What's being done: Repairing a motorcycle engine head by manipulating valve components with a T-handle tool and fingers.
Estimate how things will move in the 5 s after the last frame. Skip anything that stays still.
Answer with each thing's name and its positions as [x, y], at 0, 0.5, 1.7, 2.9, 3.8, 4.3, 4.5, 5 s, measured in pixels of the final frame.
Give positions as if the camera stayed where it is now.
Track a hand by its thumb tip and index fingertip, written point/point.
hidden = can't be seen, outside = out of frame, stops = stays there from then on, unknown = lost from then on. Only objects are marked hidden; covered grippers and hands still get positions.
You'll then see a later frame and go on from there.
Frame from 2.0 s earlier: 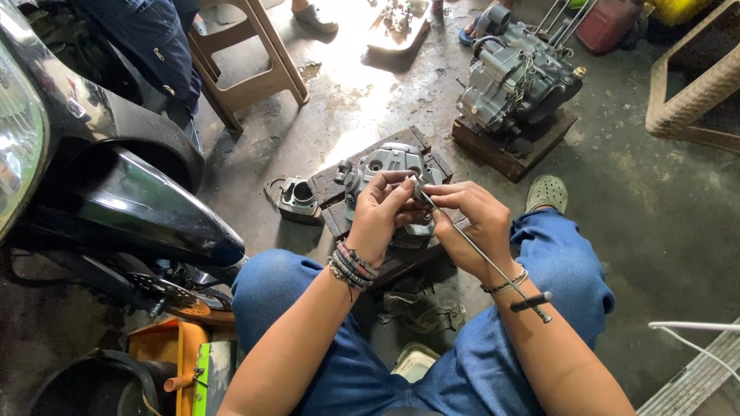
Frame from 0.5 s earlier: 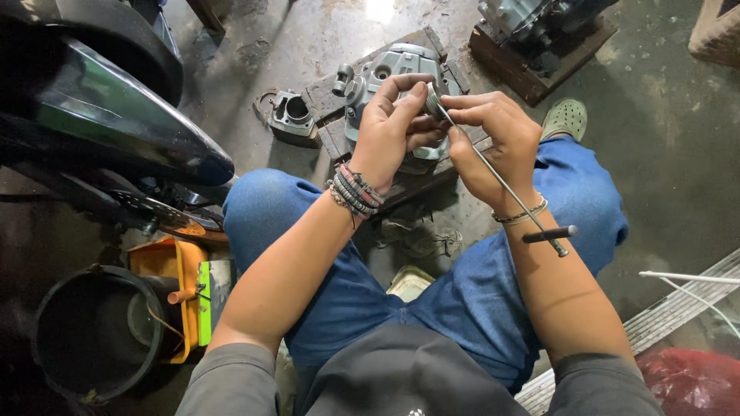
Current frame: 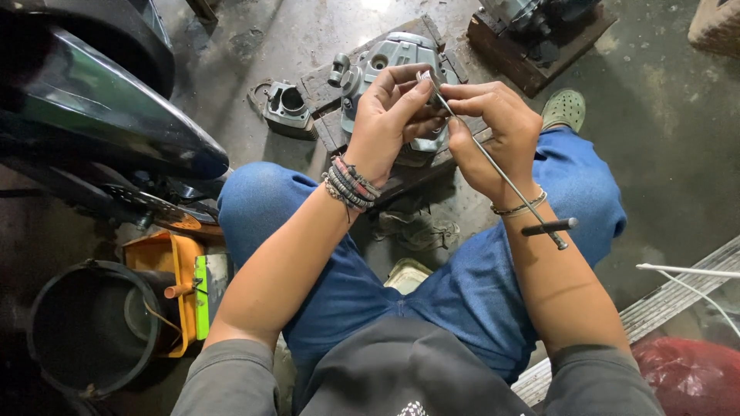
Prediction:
left hand: [424, 89]/[427, 69] [421, 85]/[426, 70] [418, 81]/[423, 73] [416, 78]/[426, 72] [418, 84]/[423, 76] [411, 82]/[419, 76] [413, 82]/[419, 76] [409, 83]/[421, 88]

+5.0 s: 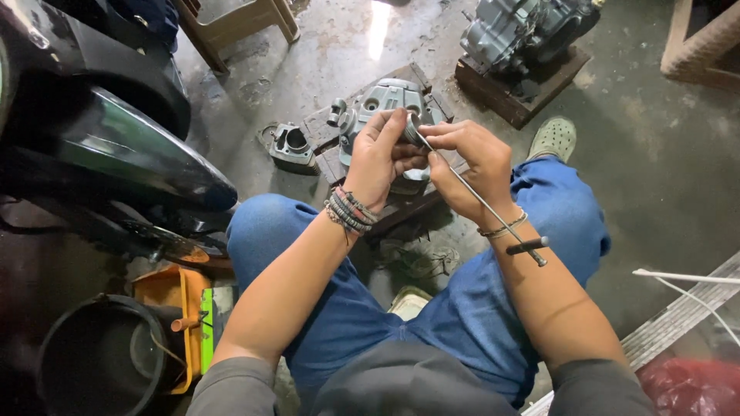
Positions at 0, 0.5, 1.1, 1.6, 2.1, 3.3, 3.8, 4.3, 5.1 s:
T-handle tool with long steel shaft: [479, 196] [477, 199] [503, 192] [505, 204] [496, 205] stops
small round metal engine part: [413, 129] [411, 131] [413, 117] [425, 128] [428, 135] [427, 132] [429, 135] [434, 141] [429, 136]
left hand: [397, 114]/[408, 117] [400, 112]/[410, 111] [423, 137]/[411, 90] [437, 149]/[424, 103] [441, 150]/[427, 111] [443, 144]/[425, 105] [444, 147]/[429, 110] [445, 155]/[443, 119] [442, 146]/[436, 114]
right hand: [432, 148]/[428, 143] [430, 150]/[424, 146] [456, 157]/[449, 143] [453, 163]/[446, 145] [449, 149]/[445, 141] stops

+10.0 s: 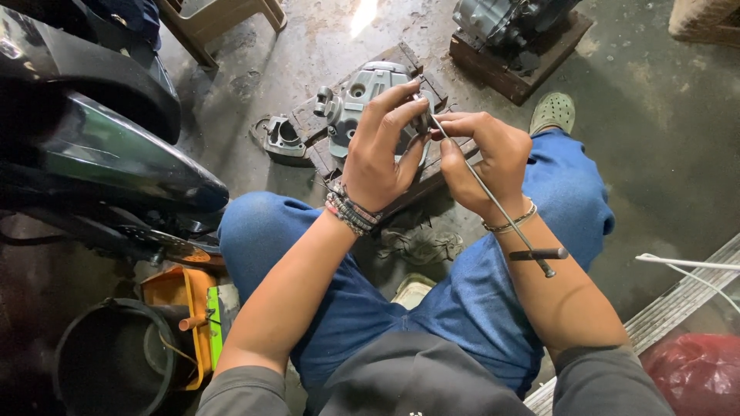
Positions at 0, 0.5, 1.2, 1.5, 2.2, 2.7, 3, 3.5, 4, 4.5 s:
T-handle tool with long steel shaft: [490, 193] [495, 194] [498, 194] [499, 193] [496, 191] [506, 195] [507, 193] [508, 187] stops

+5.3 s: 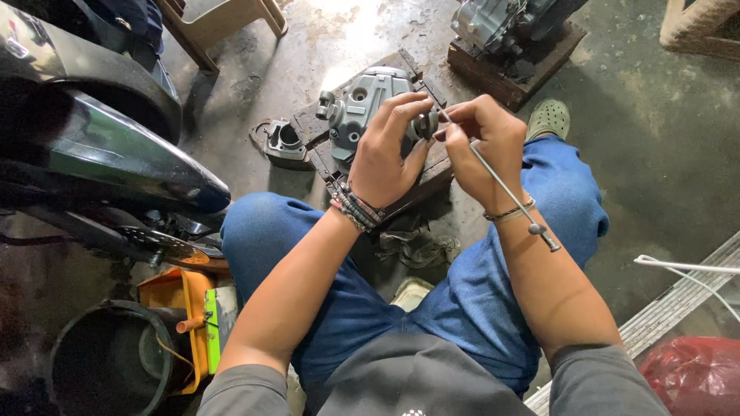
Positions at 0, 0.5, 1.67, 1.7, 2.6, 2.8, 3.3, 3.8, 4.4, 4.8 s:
left hand: [429, 138]/[433, 99] [425, 136]/[430, 98] [424, 136]/[429, 100] [424, 136]/[429, 99] [434, 133]/[425, 95] [421, 123]/[422, 95] [435, 135]/[424, 94] [432, 138]/[439, 101] [425, 129]/[416, 86] [423, 127]/[415, 87]
right hand: [455, 122]/[449, 121] [448, 132]/[444, 124] [451, 132]/[444, 127] [450, 133]/[443, 127] [447, 132]/[439, 126] [442, 135]/[436, 129] [449, 132]/[441, 125] [451, 130]/[445, 122] [443, 135]/[438, 127] [442, 133]/[436, 125]

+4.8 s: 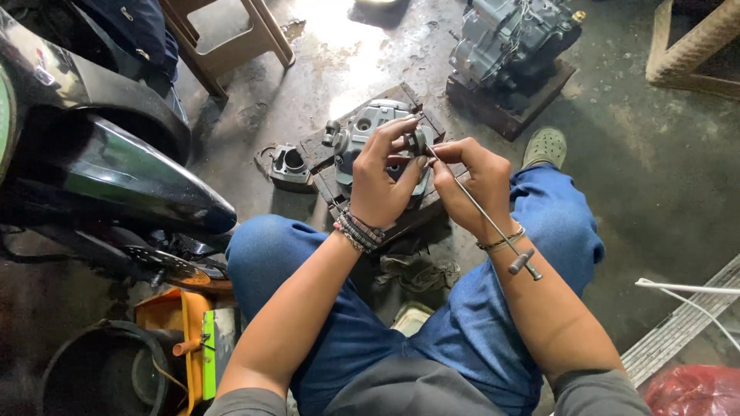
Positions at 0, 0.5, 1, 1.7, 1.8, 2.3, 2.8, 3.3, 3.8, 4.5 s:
left hand: [422, 156]/[414, 120] [423, 158]/[411, 118] [420, 156]/[418, 122] [421, 162]/[422, 126] [424, 163]/[423, 128] [417, 156]/[409, 122] [418, 156]/[412, 122] [417, 156]/[415, 122] [419, 166]/[429, 129] [418, 161]/[413, 122]

